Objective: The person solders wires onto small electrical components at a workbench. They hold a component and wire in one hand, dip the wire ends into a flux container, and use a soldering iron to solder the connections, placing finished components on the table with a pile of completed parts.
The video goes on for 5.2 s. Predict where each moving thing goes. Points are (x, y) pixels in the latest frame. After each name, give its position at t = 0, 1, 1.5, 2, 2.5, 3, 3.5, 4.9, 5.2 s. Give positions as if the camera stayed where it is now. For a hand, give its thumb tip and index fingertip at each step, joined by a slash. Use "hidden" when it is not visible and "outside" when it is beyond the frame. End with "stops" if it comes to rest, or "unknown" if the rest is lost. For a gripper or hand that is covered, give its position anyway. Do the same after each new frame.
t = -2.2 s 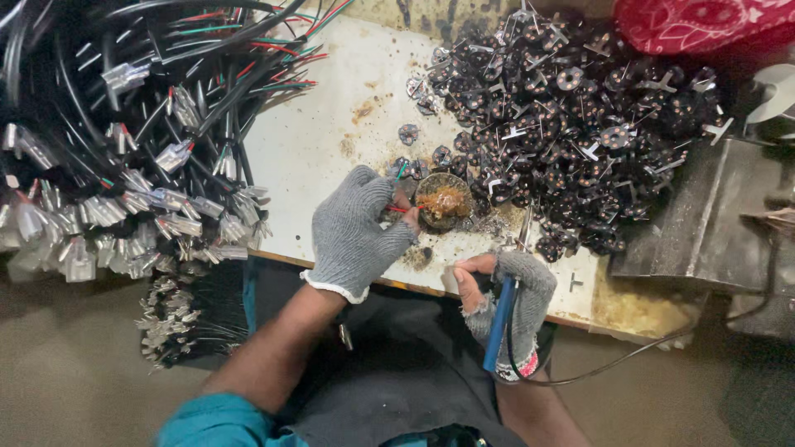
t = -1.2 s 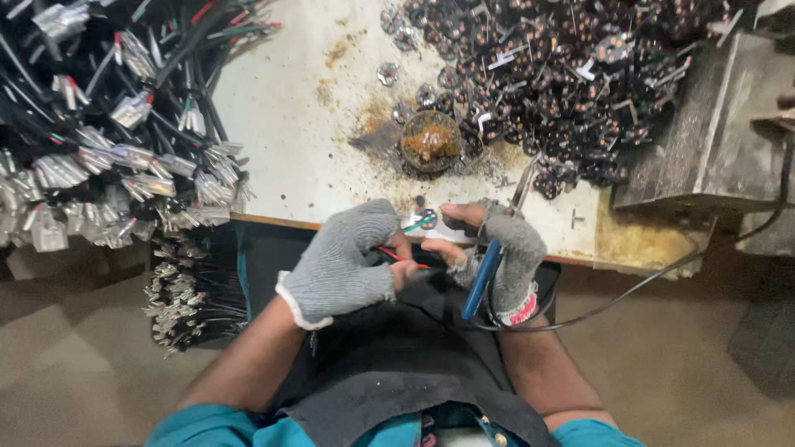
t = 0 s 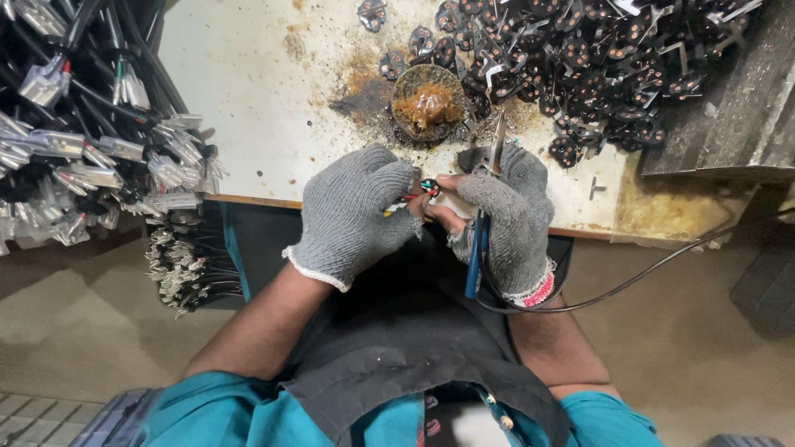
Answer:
blue-handled soldering iron: (484, 214) (488, 264) (475, 272) (483, 268) (482, 271) (473, 273) (485, 277) (540, 229) (530, 211)
black cable with colored wires and attached round component: (388, 207) (386, 209) (387, 205) (388, 209) (387, 211) (389, 210) (387, 212) (383, 222) (381, 224)
left hand: (422, 208)/(410, 188) (416, 196)/(405, 192) (417, 197)/(400, 193) (415, 195)/(402, 190) (414, 197)/(400, 189) (417, 198)/(399, 194) (417, 198)/(399, 192) (413, 208)/(395, 204) (409, 206)/(396, 200)
right hand: (425, 210)/(445, 180) (460, 242)/(463, 229) (452, 256)/(447, 249) (463, 246)/(464, 236) (457, 248)/(456, 232) (439, 254)/(448, 261) (455, 260)/(464, 242) (498, 210)/(490, 176) (486, 188)/(528, 167)

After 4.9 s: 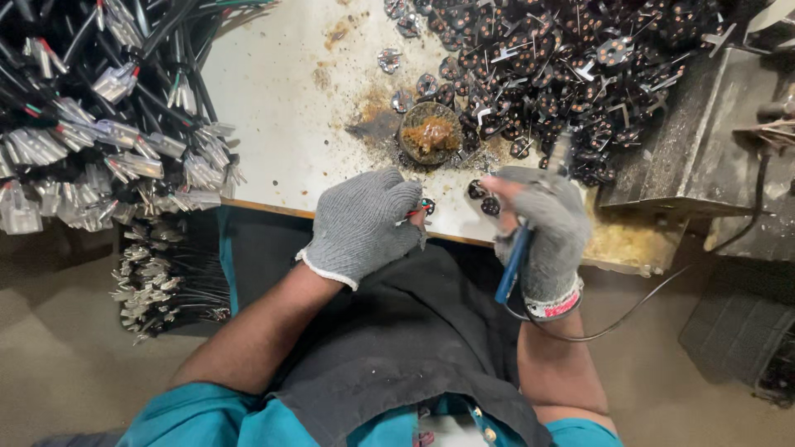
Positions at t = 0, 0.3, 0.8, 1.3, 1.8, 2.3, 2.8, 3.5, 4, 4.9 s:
blue-handled soldering iron: (527, 228) (519, 216) (500, 219) (496, 227) (461, 232) (483, 240) (554, 277) (516, 297) (519, 308) (519, 294)
black cable with colored wires and attached round component: (395, 223) (393, 225) (357, 247) hidden hidden hidden hidden hidden hidden hidden
black cable with red and green wires: hidden hidden hidden hidden hidden (197, 9) (386, 295) (405, 291) (408, 283) (406, 278)
round black component with metal tab: (477, 189) (476, 191) (457, 198) (450, 198) (445, 198) (444, 193) stops
left hand: (421, 213)/(406, 208) (418, 210)/(409, 204) (356, 262)/(355, 233) (533, 24)/outside (260, 120)/(241, 131) (187, 61)/(164, 43) (336, 326)/(340, 302) (421, 292)/(416, 281) (426, 296)/(421, 285) (441, 291)/(436, 276)
right hand: (492, 215)/(489, 184) (482, 198)/(518, 180) (471, 201)/(474, 194) (462, 208)/(495, 185) (436, 215)/(434, 219) (447, 213)/(457, 200) (494, 259)/(486, 253) (439, 297)/(460, 291) (447, 292)/(461, 285) (453, 286)/(461, 271)

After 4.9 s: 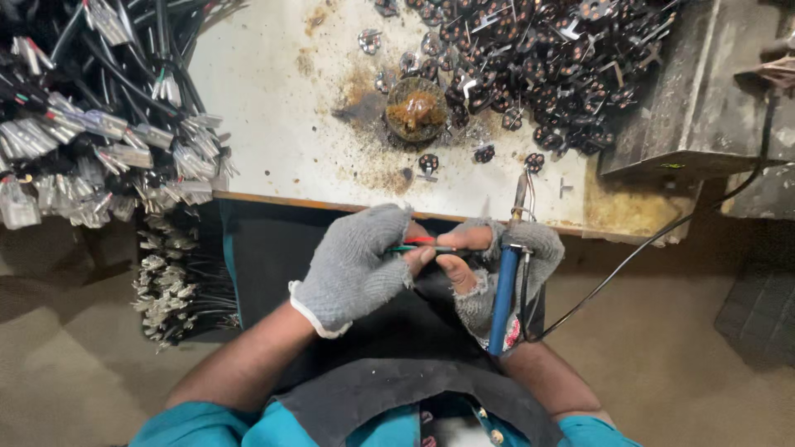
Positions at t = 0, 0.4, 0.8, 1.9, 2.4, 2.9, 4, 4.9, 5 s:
blue-handled soldering iron: (511, 258) (521, 262) (511, 249) (459, 180) (494, 202) (484, 229) (465, 238) (463, 251) (464, 250)
black cable with red and green wires: (393, 248) (400, 250) (396, 240) (352, 112) (384, 186) (392, 182) stops
round black component with metal tab: (429, 163) (429, 163) (429, 163) (420, 176) (420, 184) stops
left hand: (427, 258)/(423, 244) (431, 263)/(424, 249) (430, 251)/(412, 243) (389, 103)/(370, 108) (399, 195)/(399, 182) (404, 191)/(406, 177) (405, 186)/(396, 170) stops
right hand: (442, 254)/(451, 240) (447, 252)/(480, 241) (443, 244)/(456, 236) (418, 179)/(443, 163) (461, 219)/(449, 200) (455, 218)/(464, 205) (444, 221)/(443, 213) (439, 234)/(455, 252) (440, 225)/(450, 245)

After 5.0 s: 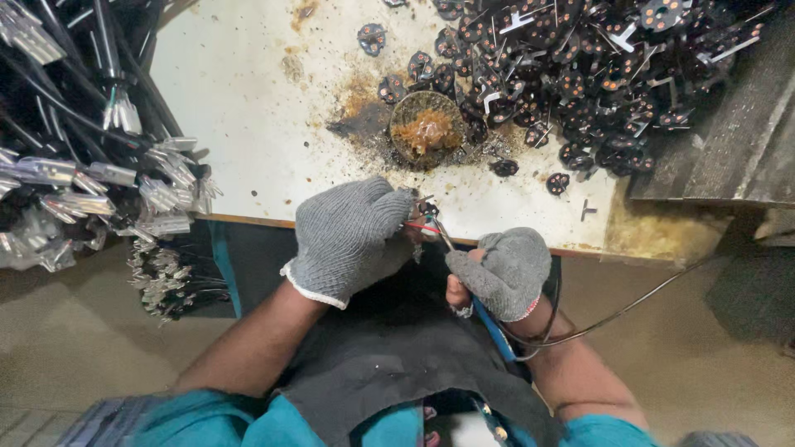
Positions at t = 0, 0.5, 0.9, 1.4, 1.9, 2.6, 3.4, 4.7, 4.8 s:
blue-handled soldering iron: (475, 293) (510, 244) (505, 247) (511, 253) (505, 256) (508, 253) (540, 234) (512, 277) (494, 278)
black cable with red and green wires: (400, 225) (398, 233) (394, 238) (398, 253) (389, 248) (392, 252) (353, 159) (394, 291) (389, 306)
round black component with metal tab: (429, 211) (426, 213) (426, 214) (433, 225) (426, 197) (433, 200) (390, 90) (449, 246) (445, 250)
left hand: (410, 237)/(408, 216) (413, 237)/(408, 219) (416, 243)/(406, 222) (421, 264)/(414, 248) (420, 251)/(410, 245) (417, 266)/(413, 255) (391, 158)/(373, 154) (419, 328)/(405, 308) (404, 362)/(392, 345)
right hand: (449, 263)/(459, 284) (478, 239)/(484, 233) (444, 232)/(489, 224) (455, 241)/(500, 232) (441, 249)/(497, 239) (441, 262)/(504, 230) (468, 220)/(540, 211) (444, 263)/(461, 251) (447, 264)/(443, 250)

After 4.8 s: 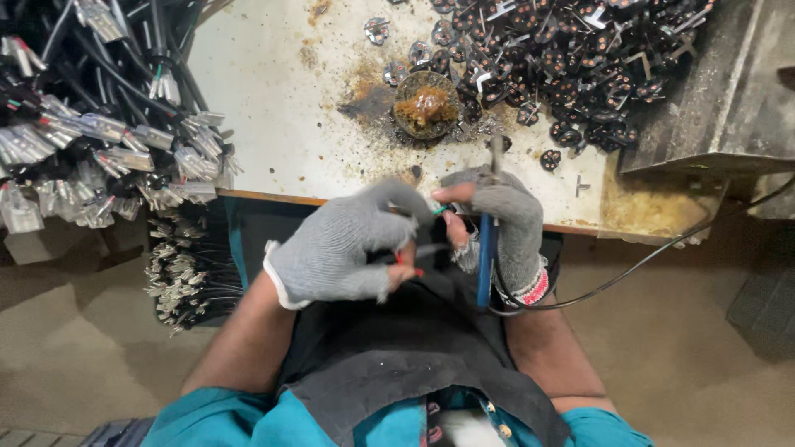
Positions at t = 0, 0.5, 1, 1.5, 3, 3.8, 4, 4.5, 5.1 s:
blue-handled soldering iron: (488, 221) (472, 206) (470, 204) (475, 245) (463, 256) (543, 203) (545, 160) (525, 196) (507, 194)
black cable with red and green wires: (393, 242) (390, 195) (393, 195) (390, 197) (388, 188) (389, 196) stops
round black component with metal tab: (445, 209) (422, 181) (423, 179) (419, 178) (412, 168) (413, 177) stops
round black component with metal tab: (499, 144) (499, 144) (499, 144) (499, 144) (499, 144) (499, 144) (499, 144) (480, 172) (459, 189)
left hand: (405, 284)/(395, 268) (416, 199)/(401, 182) (418, 199)/(407, 183) (412, 189)/(403, 179) (408, 178)/(402, 165) (410, 184)/(399, 176) stops
right hand: (445, 212)/(441, 197) (423, 194)/(441, 171) (421, 195)/(446, 187) (441, 241)/(453, 213) (438, 236)/(452, 252) (492, 187)/(517, 166) (499, 147)/(536, 139) (479, 173)/(508, 167) (466, 179)/(490, 162)

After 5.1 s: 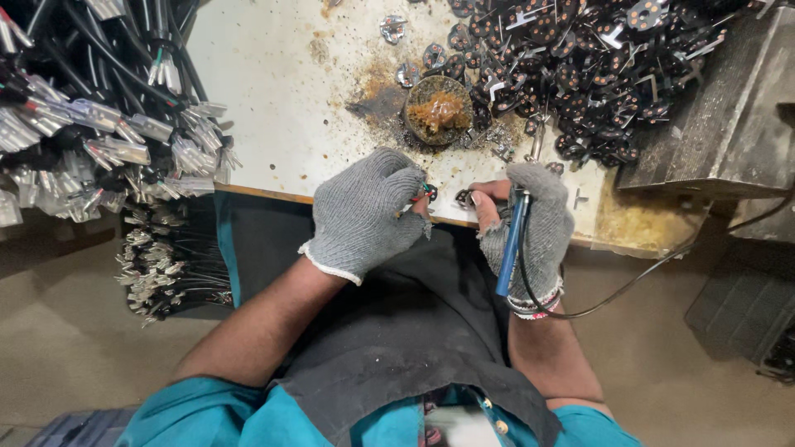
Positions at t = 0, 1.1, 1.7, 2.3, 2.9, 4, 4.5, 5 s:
blue-handled soldering iron: (520, 209) (502, 227) (508, 214) (488, 204) (556, 219) (514, 283) (516, 263) (517, 257)
black cable with red and green wires: hidden hidden hidden hidden (375, 216) (406, 285) (405, 289) (406, 253)
round black component with metal tab: (466, 197) (456, 198) (435, 201) (436, 194) stops
left hand: (422, 199)/(417, 191) outside (433, 214)/(429, 194) (214, 33)/outside (302, 237)/(302, 212) (419, 294)/(406, 288) (424, 345)/(436, 301) (431, 265)/(423, 251)
right hand: (479, 190)/(506, 176) (455, 201)/(472, 203) (450, 200)/(465, 198) (444, 182)/(473, 172) (486, 219)/(526, 184) (439, 285)/(443, 274) (447, 283)/(457, 269) (453, 252)/(456, 248)

